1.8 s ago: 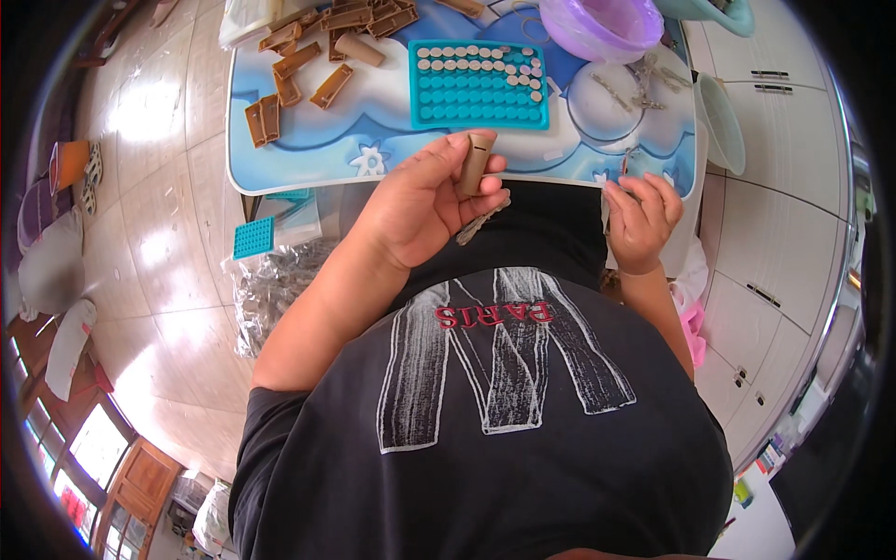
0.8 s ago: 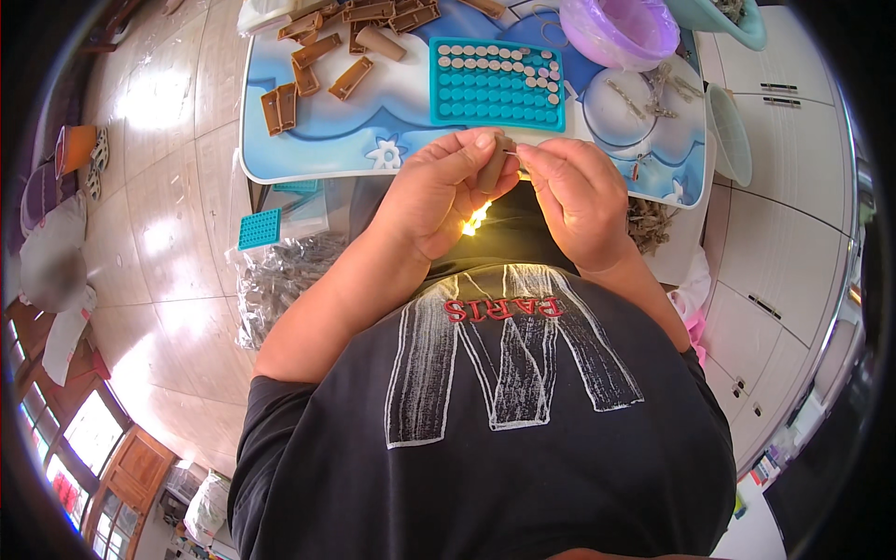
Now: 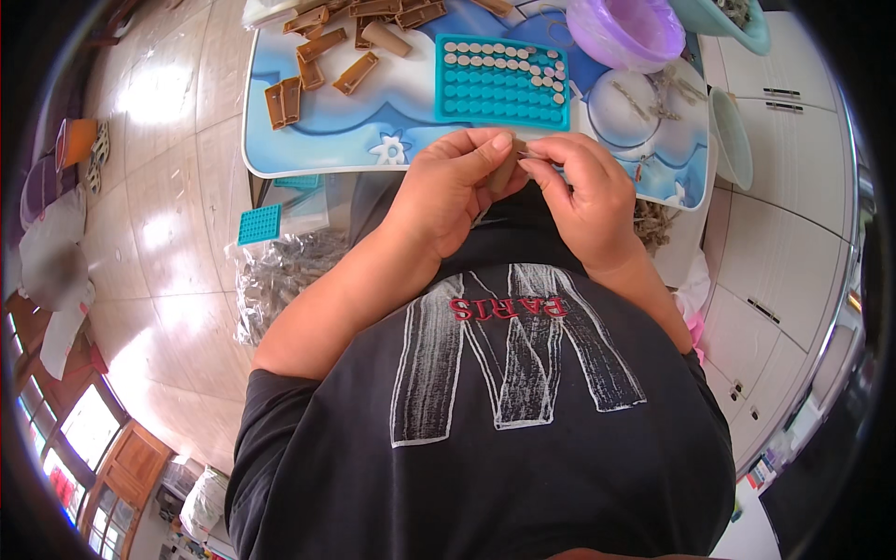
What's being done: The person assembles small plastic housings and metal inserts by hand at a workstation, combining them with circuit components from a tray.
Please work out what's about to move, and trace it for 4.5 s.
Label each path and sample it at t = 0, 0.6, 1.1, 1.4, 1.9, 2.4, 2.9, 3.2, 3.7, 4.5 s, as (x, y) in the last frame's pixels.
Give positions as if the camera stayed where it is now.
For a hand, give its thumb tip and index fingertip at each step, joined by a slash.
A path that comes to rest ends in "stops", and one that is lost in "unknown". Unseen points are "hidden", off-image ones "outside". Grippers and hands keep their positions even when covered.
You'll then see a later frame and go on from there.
tan cylindrical plastic housing: (504, 168) (501, 164) (501, 165) (503, 183) (531, 162) (536, 175) (661, 237) hidden hidden hidden
brown plastic housing half: (386, 39) (386, 39) (386, 39) (386, 39) (386, 39) (386, 39) (386, 39) (388, 41) (431, 32) (472, 139)
LED wire bundle with circuit board: (480, 216) (478, 215) (481, 218) (485, 239) (503, 214) (508, 226) hidden hidden hidden hidden
left hand: (501, 132)/(522, 147) (494, 130)/(514, 141) (495, 131)/(519, 147) (500, 142)/(530, 166) (515, 184)/(508, 147) (512, 184)/(513, 163) (449, 129)/(443, 106) (403, 48)/(373, 20) (441, 65)/(419, 10) (461, 115)/(479, 117)
right hand: (532, 165)/(539, 151) (529, 161)/(535, 153) (525, 168)/(531, 151) (531, 197)/(521, 156) (555, 166)/(555, 137) (547, 185)/(558, 158) (681, 233)/(676, 230) (678, 234)/(675, 234) (574, 199)/(568, 176) (629, 179)/(650, 180)

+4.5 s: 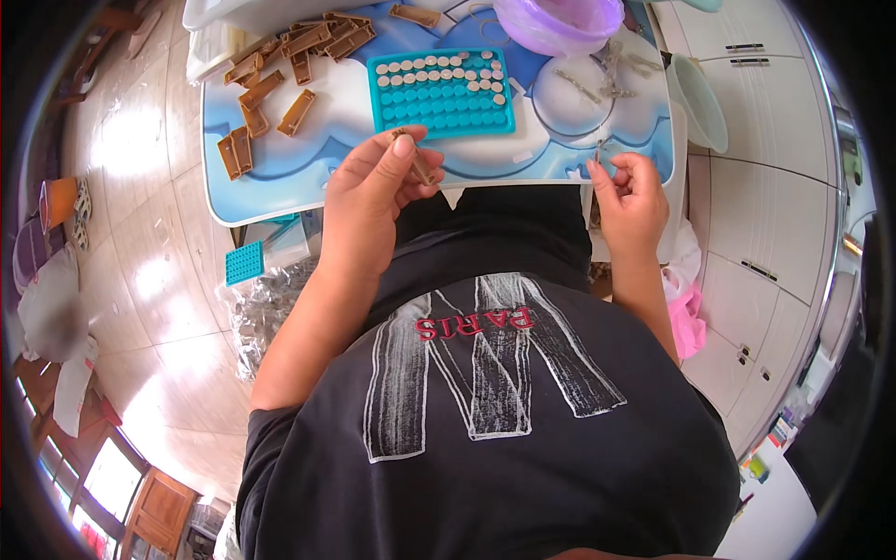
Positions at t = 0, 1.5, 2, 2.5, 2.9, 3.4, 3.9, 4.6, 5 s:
brown plastic housing half: (416, 158) (448, 169) (454, 179) (450, 176) (444, 167) (431, 157) (429, 157) (426, 163) (434, 173)
LED wire bundle with circuit board: (599, 157) (499, 225) (465, 249) (450, 236) (462, 234) (463, 201) (445, 212) (447, 221) (435, 228)
left hand: (399, 138)/(421, 134) (430, 148)/(461, 135) (440, 157)/(468, 134) (441, 151)/(469, 136) (428, 145)/(455, 133) (413, 134)/(430, 122) (410, 135)/(428, 123) (409, 142)/(432, 130) (429, 159)/(445, 141)
right hand: (589, 166)/(611, 164) (510, 156)/(515, 154) (470, 151)/(480, 147) (466, 153)/(474, 147) (464, 168)/(466, 152) (449, 202)/(454, 171) (454, 192)/(453, 175) (441, 190)/(441, 168) (456, 144)/(459, 133)

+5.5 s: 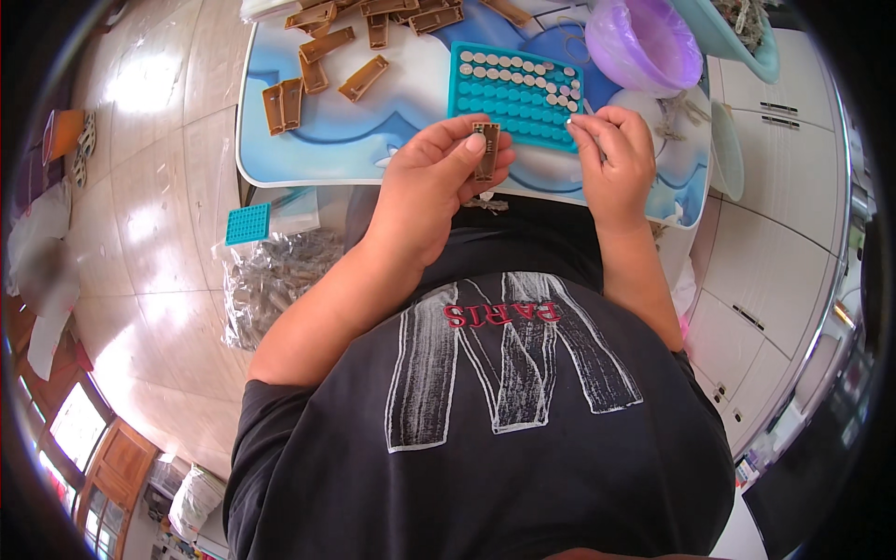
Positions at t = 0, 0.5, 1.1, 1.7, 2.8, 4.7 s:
brown plastic housing half: (484, 151) (485, 155) (488, 150) (482, 153) (484, 153) (490, 175)
LED wire bundle with circuit board: (487, 204) (486, 204) (487, 206) (487, 206) (485, 207) (499, 237)
silver button cell battery: (573, 106) hidden hidden (487, 131) hidden hidden
silver button cell battery: (570, 120) (491, 138) (493, 137) hidden hidden hidden
left hand: (477, 130)/(488, 123) (480, 133)/(493, 126) (480, 132)/(494, 127) (475, 130)/(492, 127) (477, 131)/(494, 126) (490, 149)/(505, 143)
right hand: (572, 127)/(580, 120) (502, 149)/(509, 140) (554, 104)/(561, 98) (503, 146)/(501, 131) (501, 136)/(513, 130) (608, 192)/(611, 147)

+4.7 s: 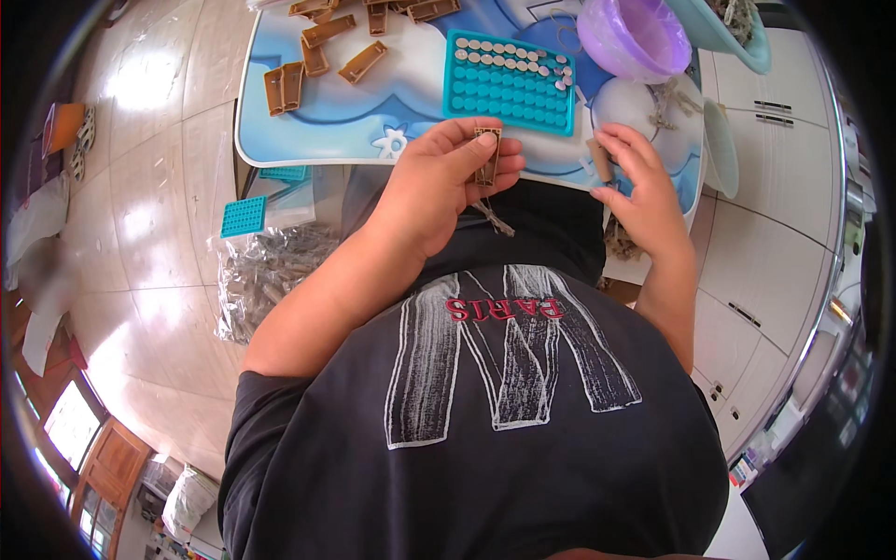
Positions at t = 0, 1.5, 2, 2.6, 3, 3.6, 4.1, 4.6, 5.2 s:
brown plastic housing half: (486, 157) (513, 162) (545, 172) (526, 165) (512, 164) (497, 161) (501, 161) stops
tan plastic housing cover: (601, 160) (516, 158) (548, 168) (529, 162) (514, 162) (500, 161) (504, 161) stops
left hand: (486, 130)/(501, 127) (516, 175)/(508, 114) (537, 179)/(531, 160) (521, 154)/(533, 153) (510, 146)/(525, 147) (492, 131)/(516, 142) stops
right hand: (603, 178)/(605, 134) (522, 177)/(526, 130) (570, 175)/(565, 150) (562, 203)/(593, 152) (593, 196)/(600, 181) (542, 168)/(557, 165) (537, 167)/(548, 162) stops

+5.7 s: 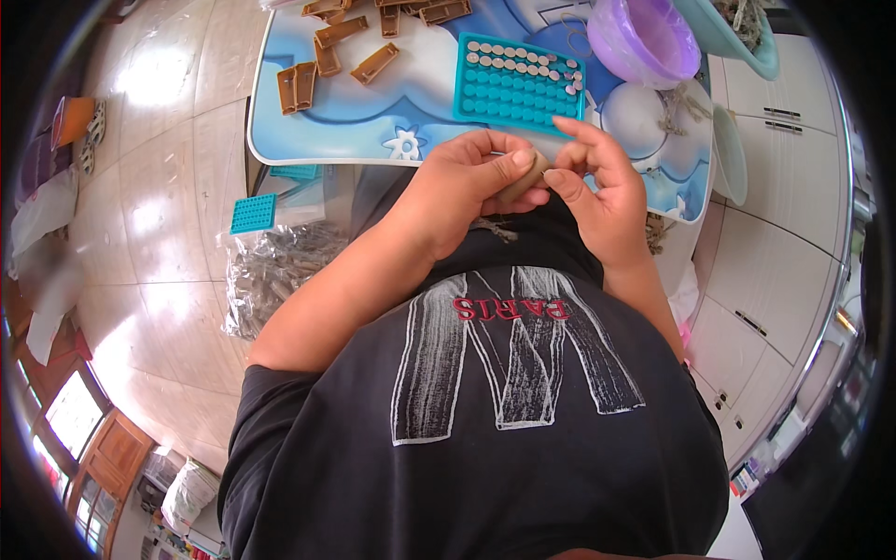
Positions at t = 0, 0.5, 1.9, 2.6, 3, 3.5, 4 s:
brown plastic housing half: (522, 178) (629, 178) hidden hidden hidden hidden hidden
brown plastic housing half: hidden hidden (560, 166) (495, 161) (516, 157) (500, 155) (496, 152)
tan plastic housing cover: (524, 178) (629, 178) hidden hidden hidden hidden hidden
LED wire bundle with circuit board: (494, 230) (554, 181) hidden hidden hidden hidden hidden
LED wire bundle with circuit board: hidden hidden hidden (660, 175) (648, 185) (508, 221) (507, 229)
left hand: (526, 146)/(533, 163) (406, 26)/outside (533, 135)/(552, 141) (501, 120)/(525, 129) (561, 166)/(564, 151) (537, 150)/(539, 154) (534, 145)/(534, 153)
right hand: (548, 169)/(556, 149) (658, 185)/(643, 161) (555, 202)/(568, 168) (681, 176)/(678, 164) (643, 195)/(641, 184) (558, 172)/(569, 161) (554, 172)/(569, 165)

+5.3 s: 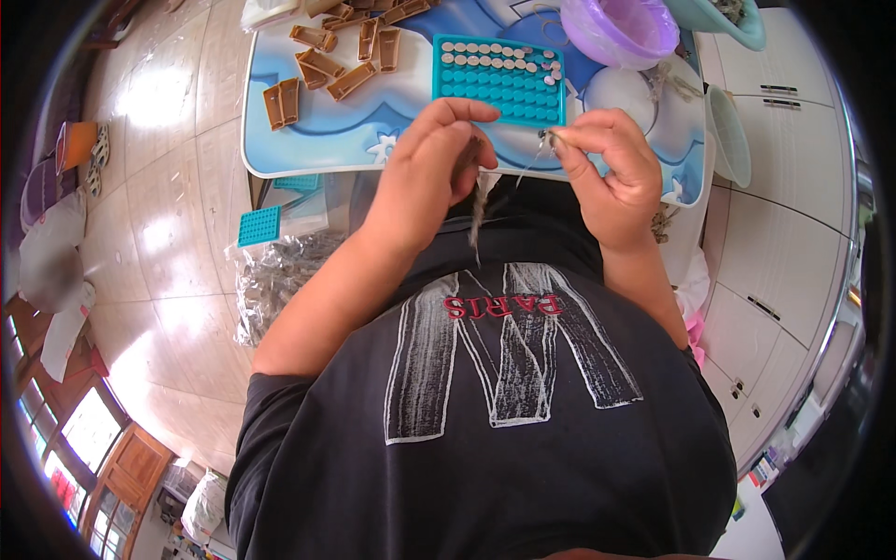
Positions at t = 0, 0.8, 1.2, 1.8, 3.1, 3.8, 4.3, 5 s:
brown plastic housing half: (463, 161) (503, 165) (495, 159) (476, 129) (480, 152) (477, 137) stops
LED wire bundle with circuit board: (479, 210) (484, 236) (476, 232) (488, 192) (482, 218) (483, 198) stops
left hand: (465, 128)/(491, 122) (489, 127)/(521, 121) (489, 127)/(519, 124) (460, 106)/(476, 95) (471, 129)/(491, 124) (468, 116)/(483, 107) stops
right hand: (559, 141)/(566, 133) (516, 143)/(516, 132) (512, 141)/(515, 126) (502, 171)/(515, 159) (505, 142)/(508, 131) (539, 74)/(543, 66) (543, 79)/(546, 72) (523, 83)/(526, 73)

